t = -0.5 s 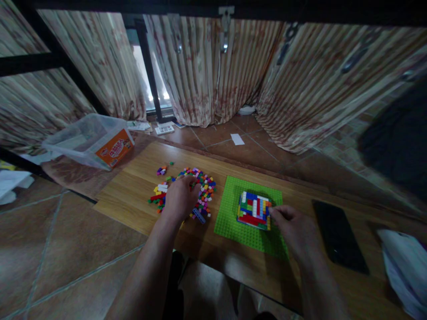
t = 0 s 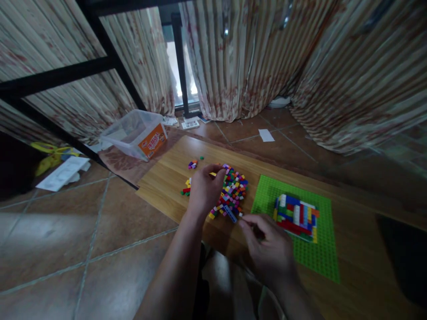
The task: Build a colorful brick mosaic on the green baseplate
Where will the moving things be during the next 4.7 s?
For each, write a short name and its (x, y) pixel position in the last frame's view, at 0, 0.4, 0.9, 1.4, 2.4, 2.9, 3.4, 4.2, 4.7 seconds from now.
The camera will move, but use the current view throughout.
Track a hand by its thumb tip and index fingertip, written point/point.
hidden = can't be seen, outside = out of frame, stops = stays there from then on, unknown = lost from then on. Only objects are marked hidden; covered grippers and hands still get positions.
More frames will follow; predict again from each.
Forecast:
left hand: (224, 170)/(226, 172) (211, 161)/(212, 163) (189, 157)/(190, 159) (213, 182)/(216, 177) (242, 188)/(248, 176) (240, 184)/(246, 177) (242, 182)/(244, 182) (274, 206)/(283, 204) (280, 205)/(289, 204)
right hand: (244, 222)/(241, 224) (217, 227)/(208, 227) (224, 213)/(219, 211) (230, 207)/(224, 206) (254, 203)/(247, 200) (261, 209)/(249, 206) (263, 207)/(252, 206) (326, 204)/(317, 201) (361, 209)/(353, 205)

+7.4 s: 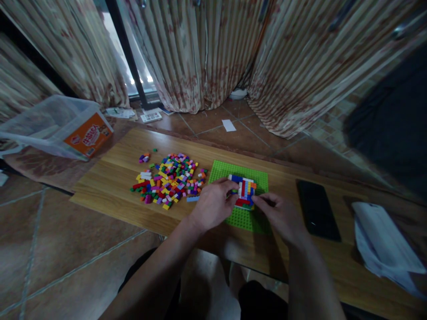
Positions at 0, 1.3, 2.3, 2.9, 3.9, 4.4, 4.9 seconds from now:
long light blue brick: (193, 199) (193, 199) (191, 203) (249, 182) (255, 193) (257, 194) (236, 187)
left hand: (236, 195)/(241, 192) (171, 180)/(178, 179) (185, 176)/(189, 177) (189, 178)/(192, 181) (183, 177)/(185, 183) (138, 175)/(144, 172) (135, 192)/(142, 188)
right hand: (251, 196)/(253, 204) (271, 185)/(269, 194) (199, 205)/(194, 205) (249, 190)/(244, 186) (255, 198)/(256, 198) (257, 200)/(258, 201) (240, 199)/(242, 191)

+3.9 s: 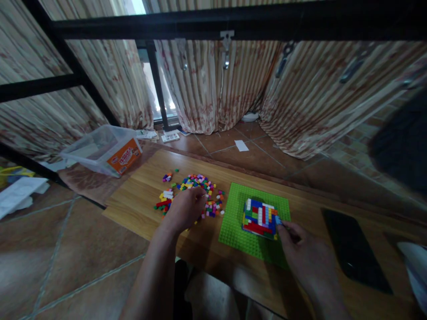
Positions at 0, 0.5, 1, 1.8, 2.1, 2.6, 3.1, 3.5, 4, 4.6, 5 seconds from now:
long light blue brick: (278, 220) (280, 222) (258, 212) (207, 220) hidden hidden hidden hidden hidden (207, 220) (206, 220)
long red brick: (162, 204) (161, 203) (159, 201) (204, 204) (245, 213) (281, 228) (277, 228) stops
left hand: (204, 198)/(206, 204) (164, 193)/(168, 191) (158, 210)/(165, 206) (200, 207)/(200, 209) (240, 221)/(242, 225) (248, 217)/(249, 213) (245, 218)/(247, 217) (245, 220)/(247, 219) (238, 213)/(241, 211) (196, 178)/(197, 180) (200, 179)/(199, 179)
right hand: (279, 226)/(279, 226) (281, 229)/(281, 229) (263, 226)/(264, 217) (218, 218)/(215, 211) (242, 213)/(237, 213) (282, 221)/(279, 222) (273, 216)/(273, 217) (272, 218)/(272, 220) (292, 214)/(290, 218) (216, 225)/(212, 218) (213, 221)/(208, 217)

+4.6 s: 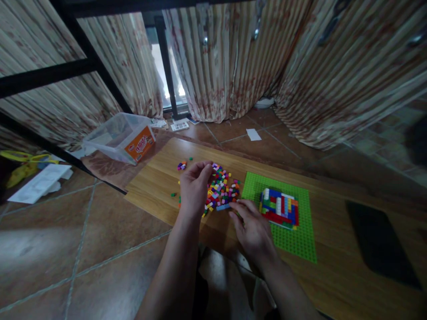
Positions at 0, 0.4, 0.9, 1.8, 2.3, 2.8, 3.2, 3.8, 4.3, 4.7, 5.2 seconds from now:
long light blue brick: (223, 207) (221, 206) (222, 210) (237, 211) (282, 219) (287, 221) (288, 221) (286, 222) stops
left hand: (216, 165)/(215, 167) (219, 166)/(218, 166) (222, 165)/(218, 166) (232, 173)/(229, 173) (268, 213)/(272, 214) (277, 217)/(276, 218) (278, 217)/(275, 219) (277, 217)/(274, 217) (277, 218)/(275, 218) (282, 218)/(278, 215) (278, 216)/(273, 215)
right hand: (233, 212)/(228, 205) (229, 208)/(223, 204) (229, 211)/(224, 210) (245, 216)/(240, 219) (294, 226)/(287, 228) (296, 226)/(294, 222) (294, 227)/(294, 221) (293, 219)/(290, 221) stops

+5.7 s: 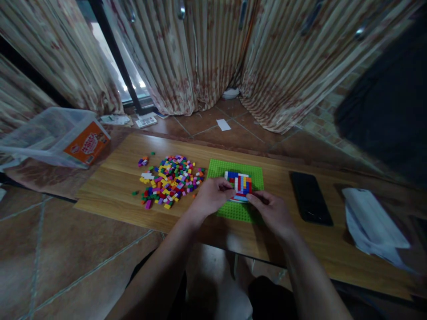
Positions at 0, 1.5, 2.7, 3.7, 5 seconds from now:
green baseplate with brick mosaic: (235, 189) (235, 189) (235, 189) (235, 189) (248, 196)
long light blue brick: (240, 198) (236, 208) (239, 199) (242, 190) (242, 190)
left hand: (235, 193)/(234, 194) (226, 190)/(228, 196) (234, 198)/(235, 199) (224, 183)/(225, 183) (242, 205)/(245, 184)
right hand: (246, 195)/(246, 196) (241, 212)/(242, 217) (247, 197)/(250, 201) (265, 186)/(257, 196) (260, 181)/(262, 178)

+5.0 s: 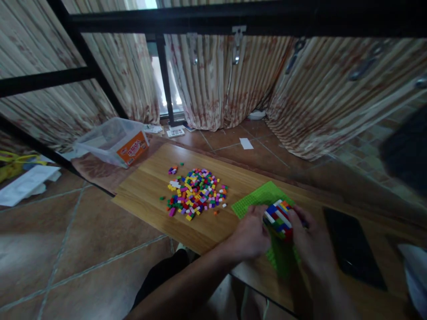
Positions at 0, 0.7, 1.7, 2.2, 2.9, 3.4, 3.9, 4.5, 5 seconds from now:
green baseplate with brick mosaic: (274, 224) (256, 220) (253, 219) (252, 218) stops
small orange brick: (216, 212) (216, 212) hidden hidden (221, 210) (264, 213) (256, 211) stops
left hand: (266, 233)/(271, 211) (244, 225)/(250, 219) (247, 226)/(250, 216) (256, 206)/(265, 195) (208, 173)/(208, 170) (222, 178)/(221, 174) (224, 181)/(224, 178) stops
right hand: (290, 211)/(291, 207) (258, 202)/(261, 200) (256, 202)/(261, 200) unknown

